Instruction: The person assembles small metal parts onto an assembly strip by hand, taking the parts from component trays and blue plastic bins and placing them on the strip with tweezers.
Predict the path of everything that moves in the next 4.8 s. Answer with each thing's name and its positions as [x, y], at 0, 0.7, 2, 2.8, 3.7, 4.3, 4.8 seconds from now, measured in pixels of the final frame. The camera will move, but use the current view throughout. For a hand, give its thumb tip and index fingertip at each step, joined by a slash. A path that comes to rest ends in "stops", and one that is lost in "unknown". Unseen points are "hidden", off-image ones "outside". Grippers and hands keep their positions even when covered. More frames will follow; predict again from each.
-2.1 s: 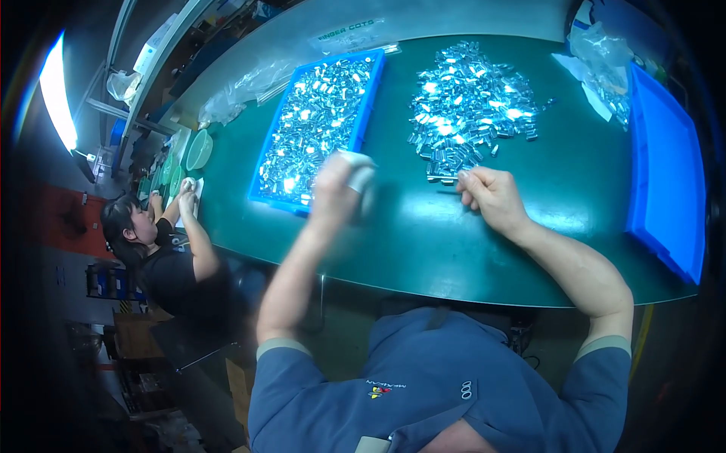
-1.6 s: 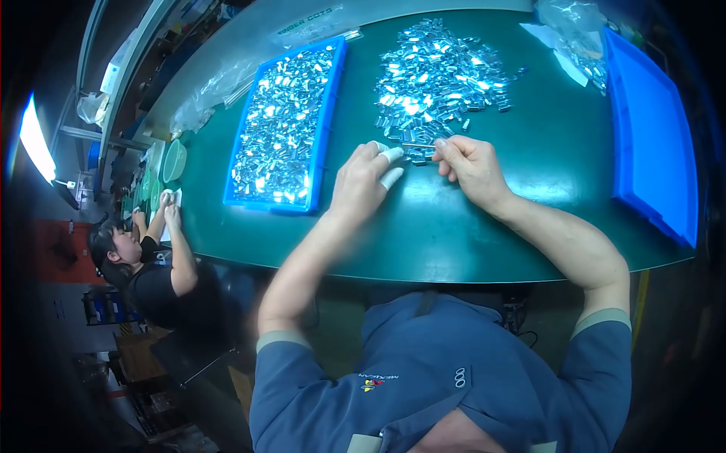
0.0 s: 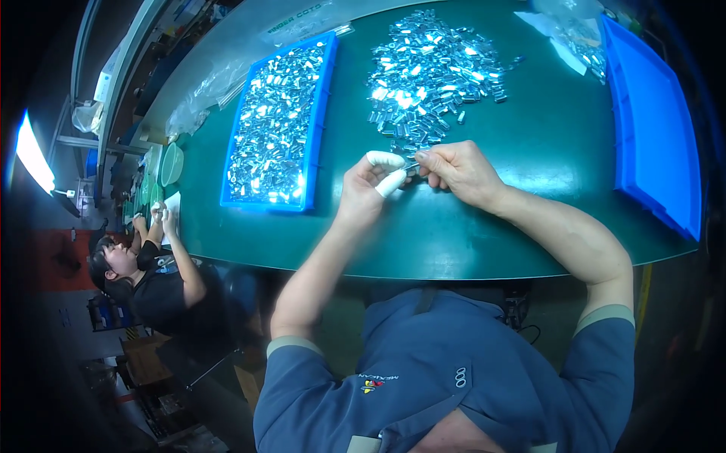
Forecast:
thin metal rod tool: [413, 165] [416, 139] [413, 153] [417, 158] [412, 147] [419, 161] [407, 160]
small shiny metal sleeve: hidden hidden hidden hidden [392, 147] [410, 164] hidden
left hand: [401, 174]/[399, 162] [313, 137]/[308, 124] [396, 161]/[394, 151] [406, 164]/[408, 162] [391, 156]/[388, 141] [407, 171]/[405, 161] [278, 137]/[274, 129]
right hand: [418, 155]/[424, 177] [433, 135]/[431, 157] [426, 142]/[429, 169] [424, 160]/[421, 164] [429, 142]/[431, 148] [423, 153]/[429, 166] [422, 147]/[429, 164]

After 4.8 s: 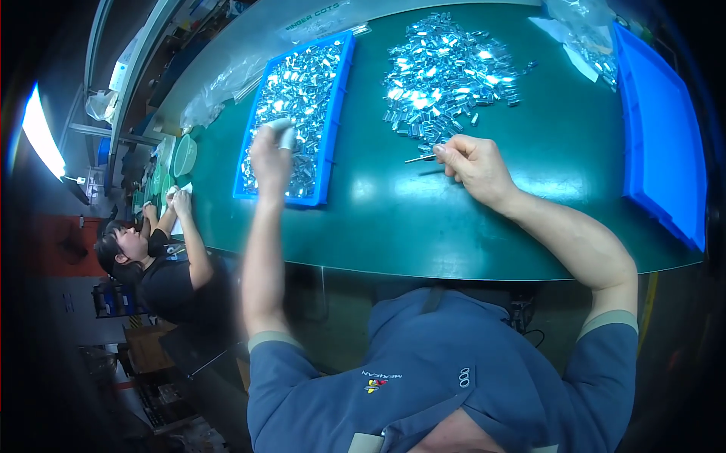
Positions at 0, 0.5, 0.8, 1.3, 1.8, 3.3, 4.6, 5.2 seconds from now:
thin metal rod tool: [422, 159] [425, 147] [425, 148] [433, 151] [430, 137] [430, 162] [404, 215] [403, 216]
pile of small shiny metal parts: [445, 76] [445, 76] [445, 76] [445, 76] [445, 76] [445, 76] [442, 59] [446, 66]
small shiny metal sleeve: hidden hidden [402, 152] [426, 154] hidden hidden hidden hidden
left hand: [296, 131]/[292, 122] [402, 144]/[402, 130] [399, 158]/[397, 149] [423, 163]/[420, 155] [310, 127]/[307, 116] [421, 169]/[418, 160] [540, 96]/[536, 74] [489, 126]/[487, 117]
right hand: [437, 147]/[442, 164] [442, 140]/[445, 156] [441, 141]/[444, 153] [436, 149]/[444, 168] [446, 133]/[448, 154] [435, 156]/[443, 178] [412, 214]/[426, 209] [421, 212]/[430, 211]

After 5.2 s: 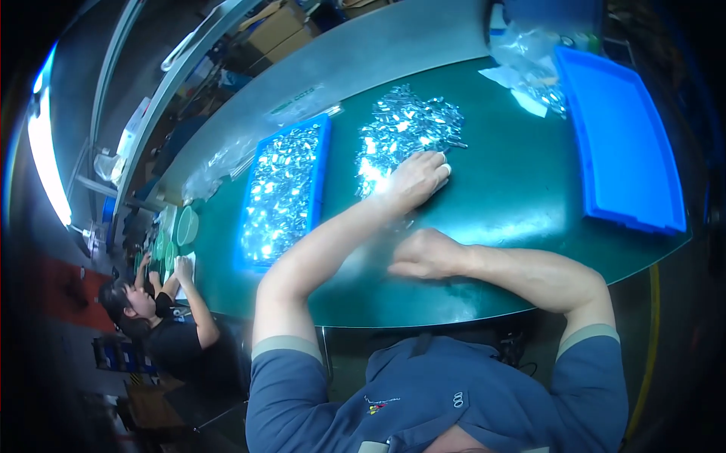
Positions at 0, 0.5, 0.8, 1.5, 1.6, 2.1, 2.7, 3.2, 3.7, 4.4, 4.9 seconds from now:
thin metal rod tool: [379, 276] [379, 277] [379, 278] [383, 285] [383, 286] [386, 291] [388, 236] [395, 236] [397, 239] [392, 235] [387, 244]
pile of small shiny metal parts: [403, 134] [398, 131] [391, 127] [397, 137] [401, 140] [396, 149] [395, 159] stops
left hand: [446, 182]/[443, 174] [450, 151]/[450, 132] [470, 136]/[465, 112] [432, 190]/[438, 177] [423, 214]/[433, 193] [392, 224]/[393, 212] [386, 251]/[372, 242] [386, 251]/[382, 239] [383, 251]/[378, 239] [346, 248]/[340, 231] [379, 259]/[370, 251]
right hand: [394, 270]/[403, 268] [390, 269]/[402, 264] [386, 272]/[398, 266] [389, 278]/[400, 272] [390, 281]/[402, 277] [391, 284]/[404, 283] [400, 230]/[406, 237] [405, 227]/[407, 235] [406, 232]/[412, 244] [404, 228]/[408, 240] [398, 238]/[405, 245]

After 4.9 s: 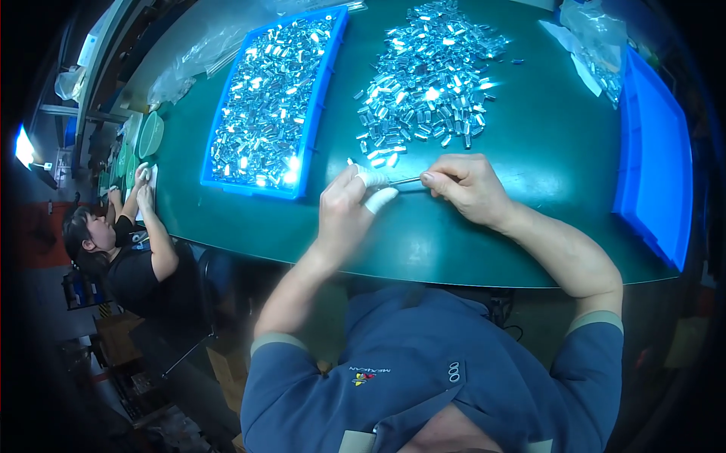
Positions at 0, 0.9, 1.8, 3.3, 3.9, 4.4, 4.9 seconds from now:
thin metal rod tool: [407, 180] [408, 197] [404, 181] [401, 182] [403, 174] stops
small shiny metal sleeve: [383, 186] [399, 200] hidden hidden hidden hidden hidden
small shiny metal sleeve: hidden hidden hidden hidden [373, 173] [397, 182] hidden
left hand: [391, 194]/[382, 183] [410, 205]/[401, 195] [362, 185]/[360, 175] [297, 166]/[294, 151] [369, 178]/[368, 168] [395, 189]/[393, 179] [321, 166]/[316, 159]
right hand: [425, 176]/[428, 185] [416, 196]/[431, 207] [421, 177]/[432, 193] [421, 180]/[425, 192] [422, 172]/[425, 183] [421, 177]/[432, 190] [423, 175]/[429, 189]

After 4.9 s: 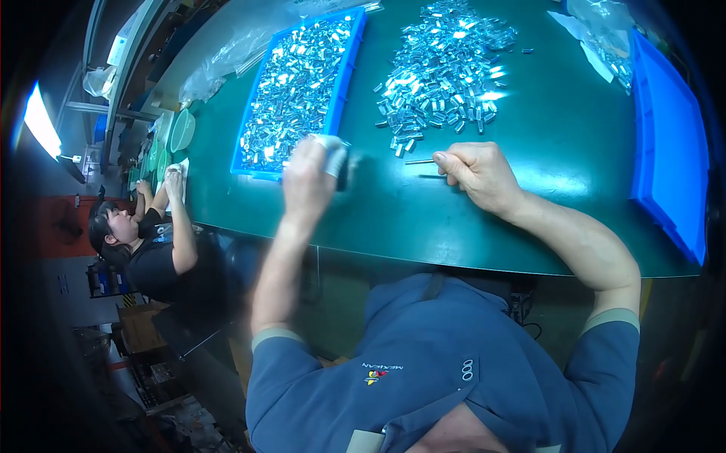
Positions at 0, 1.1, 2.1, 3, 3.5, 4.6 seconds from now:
small shiny metal sleeve: hidden [380, 166] [412, 172] hidden hidden hidden
small shiny metal sleeve: hidden hidden hidden [381, 125] [382, 121] [411, 154]
left hand: [343, 153]/[337, 146] [388, 173]/[380, 159] [409, 181]/[405, 171] [303, 117]/[295, 111] [380, 138]/[382, 120] [420, 161]/[418, 151]

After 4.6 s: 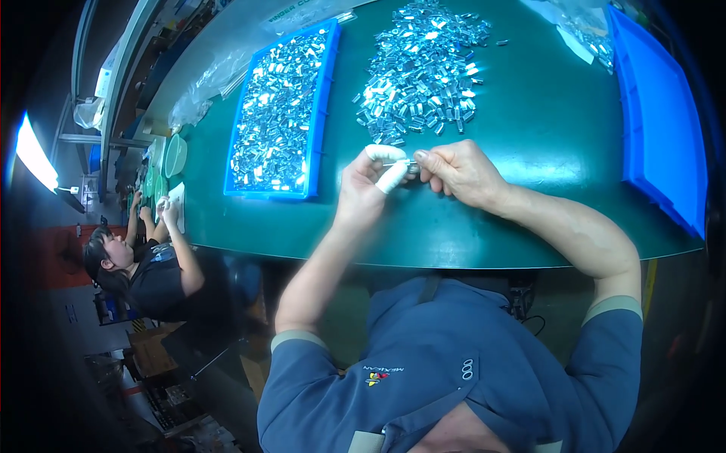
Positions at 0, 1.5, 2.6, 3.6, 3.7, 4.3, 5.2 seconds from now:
thin metal rod tool: [411, 162] [401, 174] [407, 155] [405, 169] [408, 168] [406, 152] [406, 152]
small shiny metal sleeve: hidden hidden [382, 161] [393, 172] [397, 171] hidden hidden
left hand: [403, 167]/[401, 158] [383, 183]/[377, 172] [276, 119]/[269, 113] [394, 179]/[387, 168] [398, 180]/[391, 170] [274, 112]/[266, 109] [381, 149]/[381, 137]
right hand: [417, 156]/[426, 183] [414, 169]/[425, 176] [422, 147]/[427, 167] [417, 163]/[422, 173] [417, 162]/[425, 177] [422, 145]/[428, 168] [421, 150]/[423, 158]

